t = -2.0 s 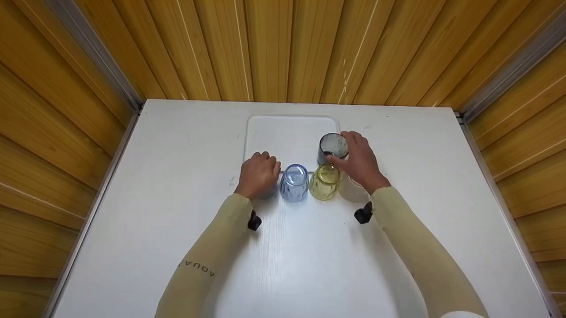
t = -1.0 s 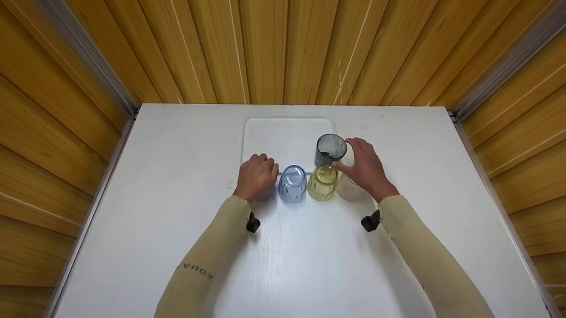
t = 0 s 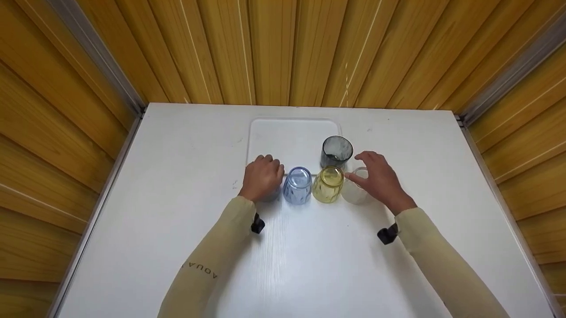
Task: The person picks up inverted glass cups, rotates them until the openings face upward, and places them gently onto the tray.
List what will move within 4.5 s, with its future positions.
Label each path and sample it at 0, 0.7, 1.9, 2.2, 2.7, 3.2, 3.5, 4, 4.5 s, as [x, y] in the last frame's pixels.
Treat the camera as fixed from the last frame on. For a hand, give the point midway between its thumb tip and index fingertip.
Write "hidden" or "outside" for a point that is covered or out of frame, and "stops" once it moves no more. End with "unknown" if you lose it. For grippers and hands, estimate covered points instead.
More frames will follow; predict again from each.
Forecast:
right hand: [356, 170] [356, 179] [358, 184] [361, 184] [363, 185] [365, 184] [367, 183] [369, 181] [373, 179]

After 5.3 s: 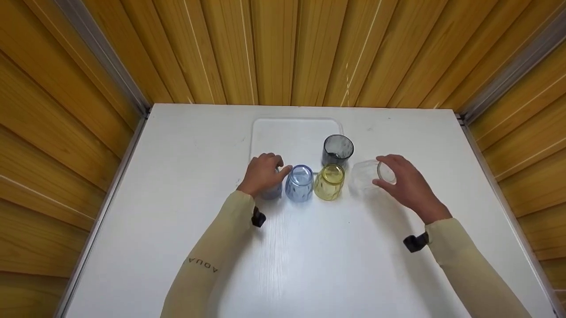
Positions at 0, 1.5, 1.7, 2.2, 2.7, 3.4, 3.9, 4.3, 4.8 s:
clear glass cup: [371, 178] [380, 167] [380, 166] [381, 164] [379, 163] [375, 163] [370, 164] [366, 164] [361, 165]
left hand: [291, 170] [301, 161] [302, 161] [304, 162] [309, 165] [315, 167] [319, 169] [322, 170] [323, 170]
right hand: [380, 174] [393, 168] [393, 168] [395, 165] [394, 165] [391, 164] [384, 163] [381, 163] [378, 163]

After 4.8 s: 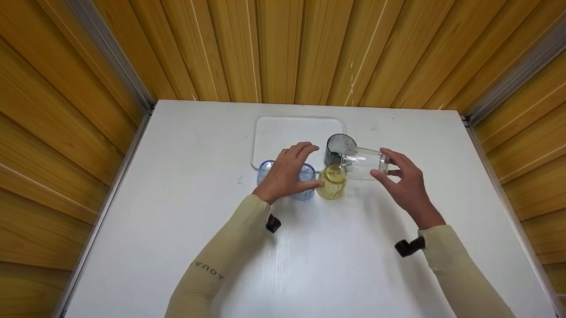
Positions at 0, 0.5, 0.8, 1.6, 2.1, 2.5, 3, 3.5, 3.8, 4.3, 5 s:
clear glass cup: [364, 164] [360, 165] [358, 166] [350, 168] [347, 170] [345, 170] stops
left hand: [326, 169] [329, 171] [330, 171] [334, 173] [338, 174] [340, 175] [340, 172] [337, 167] stops
right hand: [381, 163] [376, 163] [375, 164] [369, 166] [368, 167] [365, 167] [365, 167] stops

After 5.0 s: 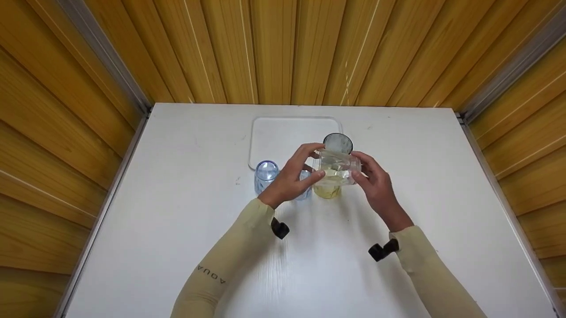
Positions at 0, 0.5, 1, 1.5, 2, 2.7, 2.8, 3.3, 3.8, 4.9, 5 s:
clear glass cup: [337, 168] [330, 163] [317, 156] [301, 150] [294, 147] [284, 144] [282, 144] [277, 145] [276, 147] stops
left hand: [331, 161] [322, 157] [311, 151] [298, 145] [294, 142] [291, 138] [289, 139] stops
right hand: [356, 164] [357, 163] [350, 170] [339, 175] [334, 174] stops

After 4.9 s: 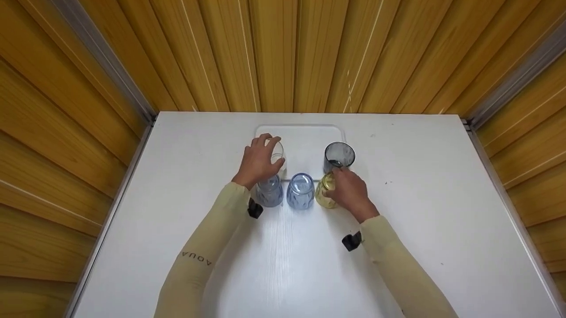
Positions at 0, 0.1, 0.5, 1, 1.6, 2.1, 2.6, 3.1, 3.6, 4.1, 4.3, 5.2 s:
left hand: [287, 151] [287, 152] [289, 152] [289, 152] [287, 153] [288, 152] [288, 154] [289, 153] [294, 152] [296, 153] stops

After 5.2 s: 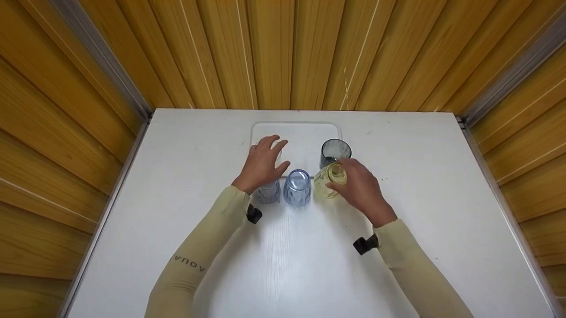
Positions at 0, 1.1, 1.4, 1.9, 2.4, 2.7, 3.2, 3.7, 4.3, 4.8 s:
yellow glass cup: [330, 180] [333, 177] [333, 175] [333, 172] [333, 171] [331, 169] [327, 169] stops
left hand: [293, 155] [298, 157] [301, 159] [303, 162] [305, 163] [305, 164] [306, 165] [308, 168] [310, 168] [314, 169]
right hand: [339, 176] [341, 173] [342, 171] [343, 169] [343, 167] [342, 167] [341, 166] stops

